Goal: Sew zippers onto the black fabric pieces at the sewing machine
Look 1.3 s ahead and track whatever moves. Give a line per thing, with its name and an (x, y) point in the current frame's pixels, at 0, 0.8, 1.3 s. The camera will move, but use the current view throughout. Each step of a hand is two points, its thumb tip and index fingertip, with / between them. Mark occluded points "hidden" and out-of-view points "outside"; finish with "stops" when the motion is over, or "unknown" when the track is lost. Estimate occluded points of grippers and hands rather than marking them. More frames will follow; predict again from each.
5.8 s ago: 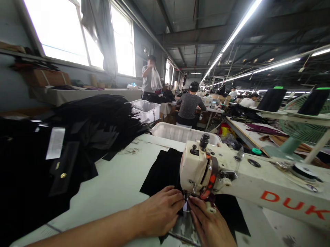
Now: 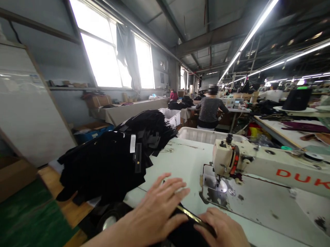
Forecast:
black fabric piece with gold zipper: (183, 230) outside outside
left hand: (181, 207)/(188, 193) (192, 220)/(188, 226) (188, 232)/(189, 225)
right hand: (198, 221)/(197, 226) (218, 234)/(219, 236) (226, 233)/outside

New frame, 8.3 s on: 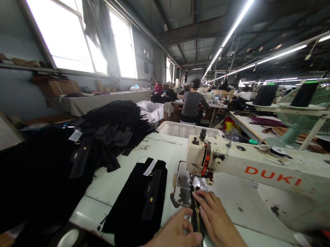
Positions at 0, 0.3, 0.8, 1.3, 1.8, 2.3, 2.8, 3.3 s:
black fabric panel with white label and leather tab: (139, 200) (139, 200) (155, 205) (166, 202) (166, 199) (167, 198) (169, 191) (169, 190)
black zipper with gold teeth: (196, 216) (196, 214) (194, 211) (194, 212) (194, 211) (194, 210) (193, 204) (193, 202)
left hand: (205, 234)/(196, 220) (186, 217)/(182, 231) (176, 178)/(176, 177) (185, 216)/(192, 195) (185, 211)/(193, 192) (184, 208)/(194, 192) (185, 204)/(195, 187) (186, 201)/(195, 185)
right hand: (201, 206)/(192, 195) (197, 207)/(193, 194) (195, 208)/(191, 195) (196, 212)/(192, 199) (195, 214)/(192, 202) (197, 211)/(193, 196) (194, 202)/(193, 190) (194, 200)/(191, 186)

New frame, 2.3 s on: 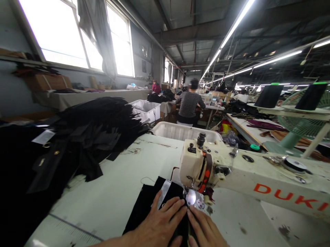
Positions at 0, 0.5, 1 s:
black fabric panel with white label and leather tab: (156, 215) (159, 207) (159, 205)
black zipper with gold teeth: (188, 232) (187, 224) (187, 221)
left hand: (175, 231)/(188, 210) (177, 226)/(190, 204) (178, 223)/(190, 201)
right hand: (192, 232)/(187, 213) (188, 222)/(188, 205) (189, 218)/(185, 200)

